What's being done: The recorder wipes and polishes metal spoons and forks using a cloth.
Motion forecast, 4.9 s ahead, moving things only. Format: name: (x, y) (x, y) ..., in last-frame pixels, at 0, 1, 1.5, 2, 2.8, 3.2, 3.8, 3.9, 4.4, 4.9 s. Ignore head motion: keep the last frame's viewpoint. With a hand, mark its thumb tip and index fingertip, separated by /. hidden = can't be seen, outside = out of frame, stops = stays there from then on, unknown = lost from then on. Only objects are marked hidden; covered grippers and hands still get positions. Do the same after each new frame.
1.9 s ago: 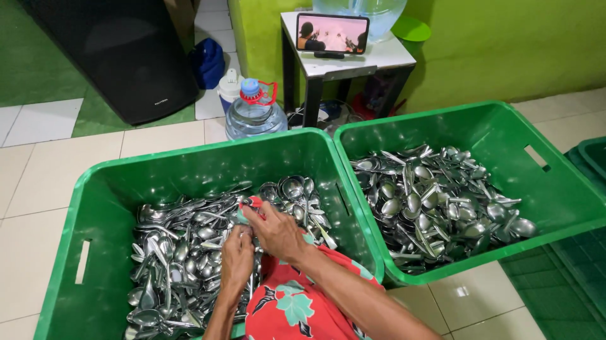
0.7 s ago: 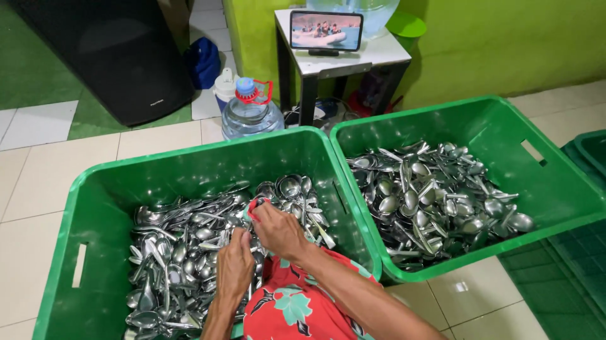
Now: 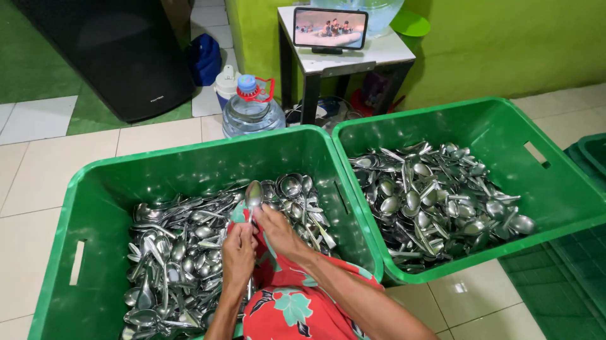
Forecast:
red floral cloth: (289, 288) (292, 303) (289, 291) (289, 302) (287, 297) (291, 299) (288, 282) stops
bunch of metal spoons: (252, 208) (212, 235) (236, 221) (225, 227) (235, 224) (214, 234) (243, 221) (244, 222) (257, 223) (254, 222)
left hand: (251, 228)/(260, 236) (180, 213)/(203, 211) (225, 212)/(241, 218) (206, 218)/(227, 220) (229, 210)/(240, 210) (188, 218)/(198, 218) (264, 221)/(227, 205) (260, 220)/(232, 206) (258, 227)/(249, 221) (248, 226)/(256, 238)
right hand: (257, 210)/(250, 219) (238, 255)/(247, 269) (240, 235)/(232, 220) (240, 246)/(236, 231) (239, 235)/(247, 238) (234, 252)/(252, 264) (268, 207)/(260, 219) (272, 208)/(269, 212) (267, 212)/(271, 212) (256, 221)/(256, 218)

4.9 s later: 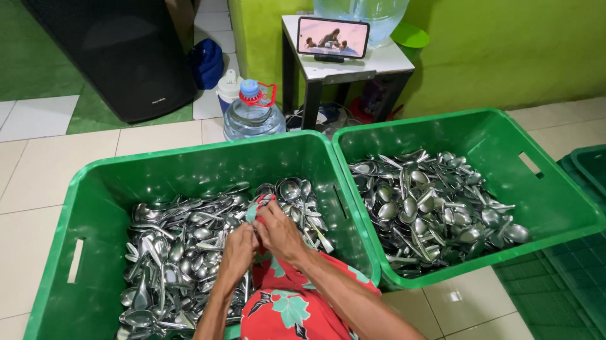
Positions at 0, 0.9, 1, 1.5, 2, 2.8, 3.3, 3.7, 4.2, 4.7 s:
red floral cloth: (287, 291) (291, 300) (289, 293) (288, 287) (286, 288) (287, 292) (285, 303) stops
bunch of metal spoons: (255, 227) (223, 217) (213, 215) (255, 218) (261, 232) (258, 216) (240, 225) (224, 222) (230, 234) (230, 232)
left hand: (249, 230)/(256, 242) (222, 226)/(232, 226) (215, 225)/(227, 226) (251, 228)/(264, 238) (260, 234)/(270, 247) (254, 229)/(264, 245) (234, 225)/(242, 227) (210, 216)/(226, 205) (224, 219)/(233, 230) (220, 224)/(229, 217)
right hand: (257, 225)/(258, 222) (254, 234)/(253, 234) (267, 220)/(267, 222) (270, 217)/(264, 197) (272, 208)/(278, 212) (260, 217)/(257, 225) (249, 236)/(253, 247) (246, 240)/(251, 251) (244, 245)/(249, 253) (242, 246)/(250, 258)

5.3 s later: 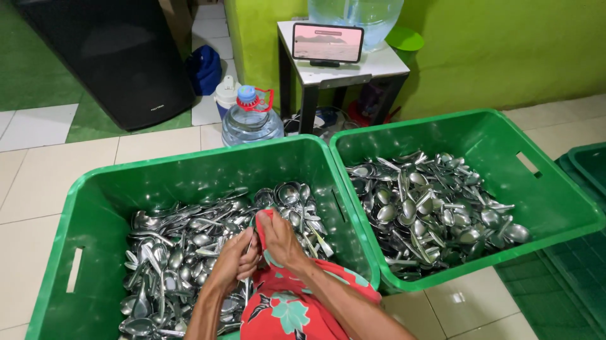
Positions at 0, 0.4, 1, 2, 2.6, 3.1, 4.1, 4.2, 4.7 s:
red floral cloth: (287, 298) (290, 297) (286, 288) (291, 303) (295, 319) (293, 323) (306, 302) (303, 306) (290, 294)
bunch of metal spoons: (253, 236) (252, 230) (252, 218) (217, 242) (346, 177) hidden hidden hidden hidden
left hand: (248, 227)/(257, 245) (251, 239)/(254, 232) (252, 231)/(259, 234) (190, 235)/(197, 229) (278, 201)/(284, 193) (203, 233)/(208, 231) (211, 226)/(209, 230) (207, 231)/(205, 234) (232, 247)/(243, 247)
right hand: (263, 214)/(262, 225) (261, 218)/(262, 208) (277, 205)/(272, 209) (236, 251)/(242, 240) (264, 270)/(273, 276) (270, 273)/(276, 272) (271, 273)/(276, 275) (267, 274)/(275, 275) (280, 211)/(275, 205)

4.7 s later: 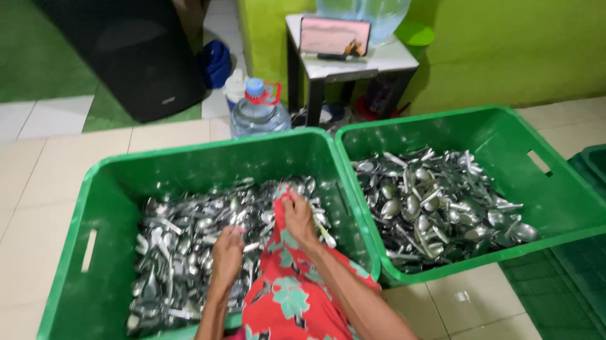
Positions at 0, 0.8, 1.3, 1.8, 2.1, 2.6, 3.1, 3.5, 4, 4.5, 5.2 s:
red floral cloth: (291, 283) (294, 286) (294, 293) (296, 295) (296, 284) (293, 285) (295, 290) (291, 292) (292, 293) (293, 295) (296, 298)
bunch of metal spoons and forks: (237, 225) (264, 232) (245, 223) (250, 226) (253, 219) (254, 219) (252, 210) (241, 212) (230, 216) (245, 216) (246, 216)
left hand: (236, 234)/(247, 234) (254, 235)/(267, 245) (249, 232)/(253, 238) (253, 234)/(259, 240) (250, 232)/(259, 240) (257, 229)/(264, 242) (255, 228)/(262, 244) (243, 214)/(239, 206) (212, 208)/(225, 205) (230, 207)/(251, 206) (240, 215)/(250, 208)
right hand: (284, 201)/(279, 195) (282, 200)/(279, 195) (262, 216)/(261, 211) (261, 213)/(264, 207) (293, 190)/(293, 190) (261, 212)/(259, 218) (255, 219)/(257, 229) (256, 220)/(255, 226) (246, 237)/(251, 248) (252, 214)/(248, 206) (250, 238)/(250, 236)

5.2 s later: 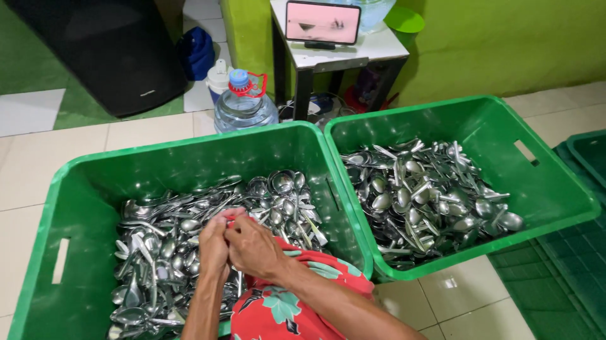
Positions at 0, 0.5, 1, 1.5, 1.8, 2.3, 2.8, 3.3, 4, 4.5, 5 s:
bunch of metal spoons and forks: (228, 220) (219, 218) (191, 233) (222, 210) (243, 223) (229, 220) (227, 220) (240, 224) (228, 222) (213, 220) (210, 228)
left hand: (221, 219)/(232, 211) (210, 217)/(226, 214) (173, 224)/(182, 215) (223, 225)/(232, 224) (242, 232)/(249, 243) (239, 233)/(242, 235) (237, 229)/(244, 235) (240, 235)/(243, 234) (225, 220)/(229, 208) (196, 221)/(217, 212) (198, 223)/(210, 219)
right hand: (232, 243)/(233, 241) (227, 234)/(224, 229) (225, 264)/(236, 265) (244, 214)/(238, 207) (253, 205)/(251, 203) (243, 219)/(237, 208) (244, 218)/(236, 207) (264, 203)/(258, 200) (233, 235)/(239, 246) (225, 248)/(211, 230) (227, 241)/(239, 243)

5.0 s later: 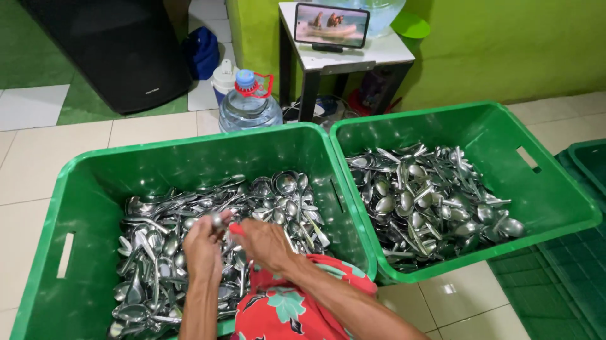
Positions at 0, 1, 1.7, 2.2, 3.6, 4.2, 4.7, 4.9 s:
red floral cloth: (287, 302) (293, 308) (291, 315) (290, 294) stops
bunch of metal spoons and forks: (219, 223) (277, 175) hidden hidden hidden hidden hidden hidden
bunch of metal cutlery: hidden hidden hidden (222, 231) (235, 229) (246, 225) (245, 222) (237, 228)
left hand: (208, 217)/(220, 214) (236, 175)/(256, 169) (224, 242)/(224, 242) (221, 245)/(221, 248) (239, 238)/(241, 241) (242, 234)/(248, 241) (243, 234)/(247, 246) (243, 243)/(244, 242)
right hand: (236, 236)/(247, 238) (252, 249)/(252, 248) (266, 234)/(269, 230) (259, 226)/(264, 222) (247, 221)/(239, 213) (257, 206)/(254, 198) (259, 209)/(253, 199) (249, 227)/(243, 221)

